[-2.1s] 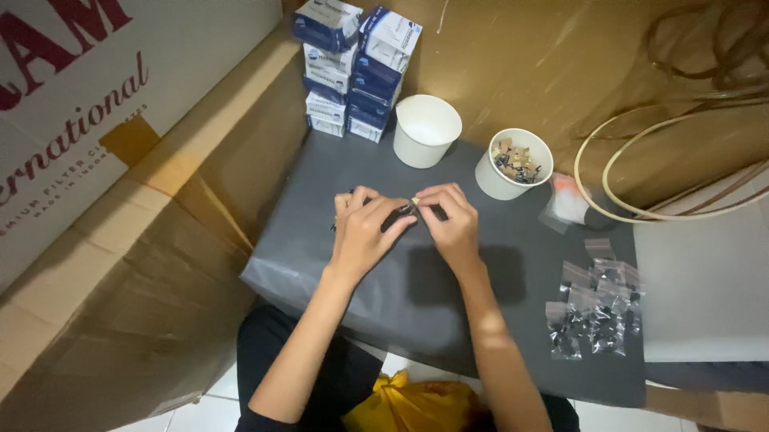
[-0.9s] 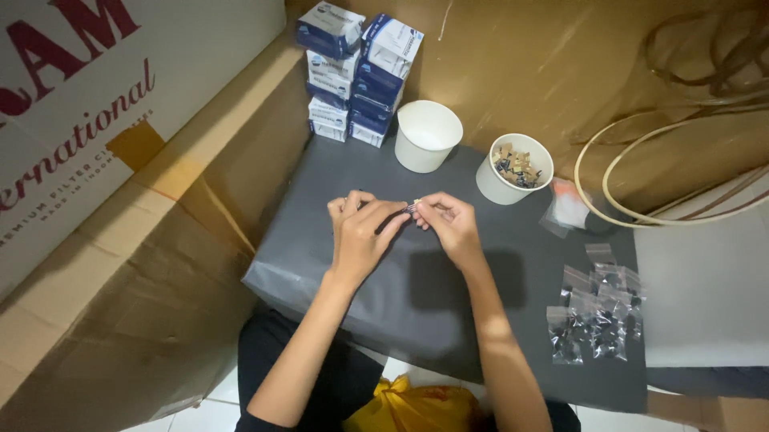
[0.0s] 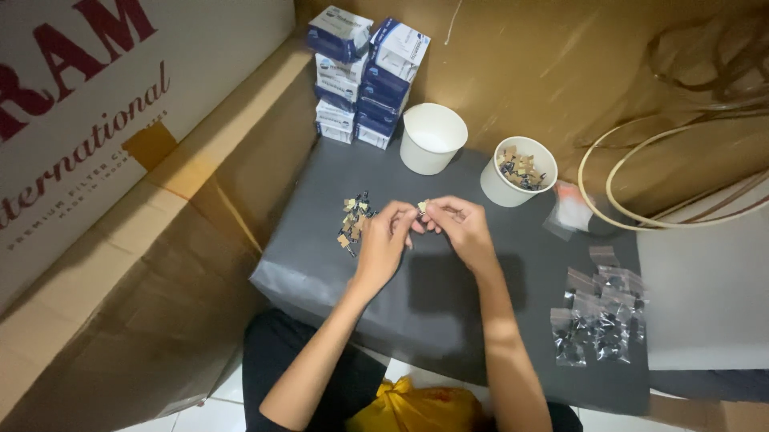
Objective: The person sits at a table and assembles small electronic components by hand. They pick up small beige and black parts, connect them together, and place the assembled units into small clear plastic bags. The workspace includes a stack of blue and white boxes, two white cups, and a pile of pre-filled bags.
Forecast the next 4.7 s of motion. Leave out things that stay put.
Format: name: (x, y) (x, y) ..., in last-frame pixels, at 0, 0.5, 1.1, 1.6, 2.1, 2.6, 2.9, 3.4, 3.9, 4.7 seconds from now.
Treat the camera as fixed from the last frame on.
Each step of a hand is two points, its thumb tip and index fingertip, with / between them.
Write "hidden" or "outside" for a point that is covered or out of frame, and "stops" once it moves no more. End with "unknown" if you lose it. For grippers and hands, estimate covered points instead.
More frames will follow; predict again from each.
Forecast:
white paper cup filled with small parts: (519, 172) (519, 172) (519, 172) (519, 172) (519, 172) (519, 172) (519, 172) (495, 162) stops
small bunch of beige and black clips: (423, 209) (427, 202) (433, 210) (492, 236) (483, 253) stops
left hand: (413, 211)/(419, 214) (419, 208)/(422, 215) (430, 211)/(428, 210) (490, 247)/(487, 252) (486, 264)/(469, 265) (483, 258)/(468, 263) (487, 225)/(482, 207) (481, 210)/(472, 170) (383, 251)/(381, 238) (368, 260)/(366, 259)
right hand: (429, 208)/(423, 208) (433, 211)/(430, 200) (440, 209)/(434, 196) (501, 238)/(499, 224) (490, 250)/(487, 243) (506, 244)/(501, 236) (535, 210)/(545, 198) (508, 196)/(519, 177) (404, 226)/(401, 216) (394, 252)/(394, 248)

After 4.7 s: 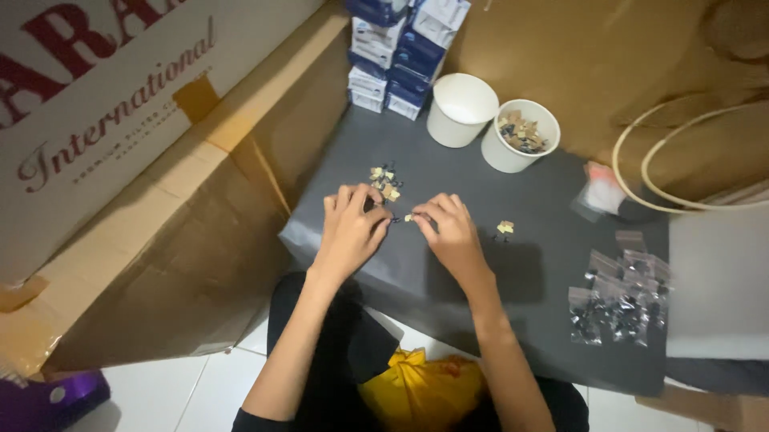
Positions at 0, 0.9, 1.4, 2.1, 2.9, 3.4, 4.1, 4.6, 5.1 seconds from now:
small beige and black clip: (410, 218) (499, 251) stops
small beige and black clip: (392, 220) (489, 236) stops
small beige and black clip: hidden hidden hidden (393, 195) (393, 195) (397, 202) (480, 243) stops
left hand: (388, 225)/(386, 223) (485, 246)/(478, 243) (488, 245)/(484, 244) (392, 207)/(391, 187) (382, 198)/(381, 196) (396, 213)/(389, 205) (476, 249)/(473, 245) (477, 246)/(476, 241) (472, 243)/(470, 239)
right hand: (414, 219)/(414, 215) (500, 266)/(497, 257) (507, 258)/(505, 250) (408, 201)/(402, 180) (403, 192)/(394, 179) (409, 201)/(405, 195) (489, 252)/(497, 238) (493, 258)/(519, 248) (499, 258)/(508, 252)

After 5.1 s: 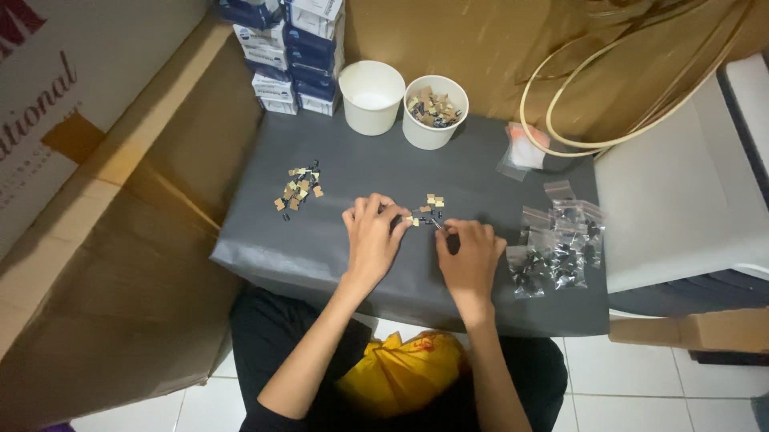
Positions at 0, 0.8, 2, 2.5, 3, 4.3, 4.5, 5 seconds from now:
small bunch of beige and black clips: hidden hidden hidden (306, 175) (307, 175) (433, 209) stops
left hand: (409, 224)/(407, 220) (406, 223)/(405, 222) (339, 205)/(337, 197) (298, 175)/(297, 169) (298, 176)/(294, 174) (426, 209)/(424, 210) (426, 205)/(425, 207) (417, 202)/(414, 203)
right hand: (439, 233)/(446, 226) (439, 232)/(444, 227) (379, 209)/(379, 200) (321, 177)/(310, 164) (318, 176)/(316, 168) (447, 215)/(443, 209) (449, 209)/(443, 206) (450, 209)/(445, 202)

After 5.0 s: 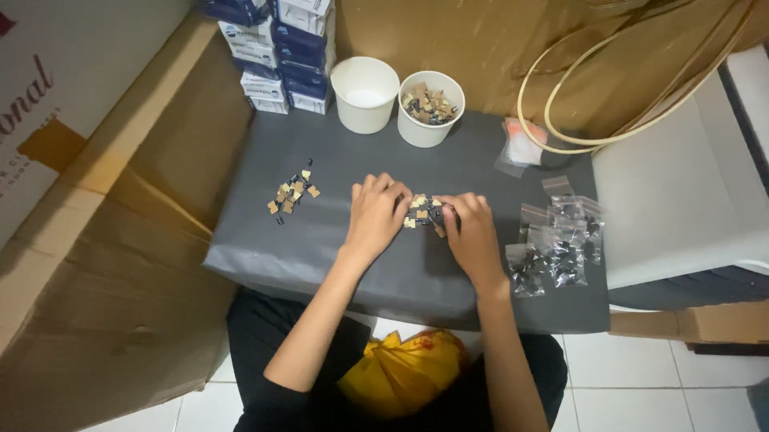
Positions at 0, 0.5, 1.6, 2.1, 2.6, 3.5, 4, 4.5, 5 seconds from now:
small beige and black clip: (312, 191) hidden (314, 180) (347, 188) (419, 212) hidden hidden hidden hidden
left hand: (410, 201)/(407, 203) (343, 189)/(342, 180) (275, 190)/(272, 183) (325, 194)/(321, 185) (408, 216)/(406, 212) (468, 195)/(466, 190) (533, 169)/(528, 157) (547, 124)/(541, 147) (525, 133)/(525, 144)
right hand: (443, 208)/(438, 201) (401, 192)/(400, 184) (328, 183)/(330, 178) (361, 190)/(365, 189) (427, 215)/(430, 212) (477, 199)/(478, 192) (557, 156)/(558, 139) (551, 149)/(552, 147) (539, 167)/(541, 149)

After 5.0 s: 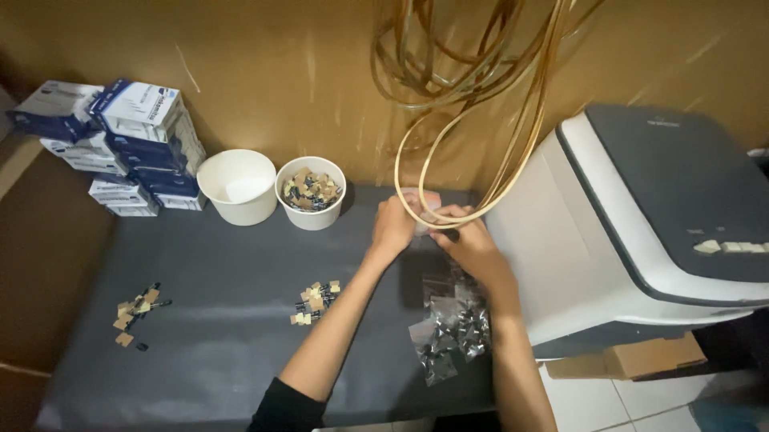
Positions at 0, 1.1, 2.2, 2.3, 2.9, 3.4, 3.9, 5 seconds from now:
small clear zip bag: (427, 220) (297, 295) (265, 315) (269, 315) (269, 308) (281, 309) (287, 311) (275, 309)
left hand: (416, 203)/(420, 212) (274, 290)/(277, 287) (282, 341)/(265, 342) (282, 342)/(268, 342) (273, 333)/(273, 337) (279, 332)/(276, 343) (280, 329)/(276, 343) (290, 343)/(284, 348)
right hand: (430, 237)/(428, 220) (326, 289)/(316, 285) (272, 335)/(275, 334) (278, 331)/(277, 332) (286, 325)/(286, 326) (287, 327)/(292, 335) (301, 324)/(308, 338) (298, 327)/(264, 302)

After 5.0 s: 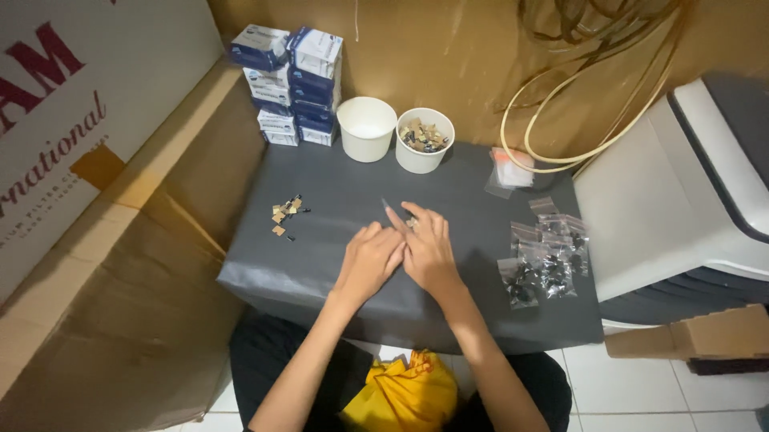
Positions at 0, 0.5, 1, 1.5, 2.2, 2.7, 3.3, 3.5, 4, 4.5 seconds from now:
small clear zip bag: (394, 218) (404, 228) (400, 235) hidden hidden hidden (410, 235) (407, 233) (405, 235) (401, 236)
left hand: (408, 243)/(398, 251) (406, 243)/(421, 223) (413, 251)/(417, 233) (417, 253)/(419, 234) (413, 250)/(418, 236) (414, 246)/(418, 235) (411, 250)/(410, 221) (409, 247)/(407, 220) (410, 245)/(403, 223) (404, 243)/(399, 223)
right hand: (406, 240)/(388, 210) (409, 239)/(405, 245) (399, 250)/(403, 257) (401, 248)/(402, 255) (410, 250)/(390, 247) (413, 250)/(388, 245) (408, 252)/(396, 245) (408, 250)/(395, 245) (411, 247)/(396, 230) (404, 246)/(396, 231)

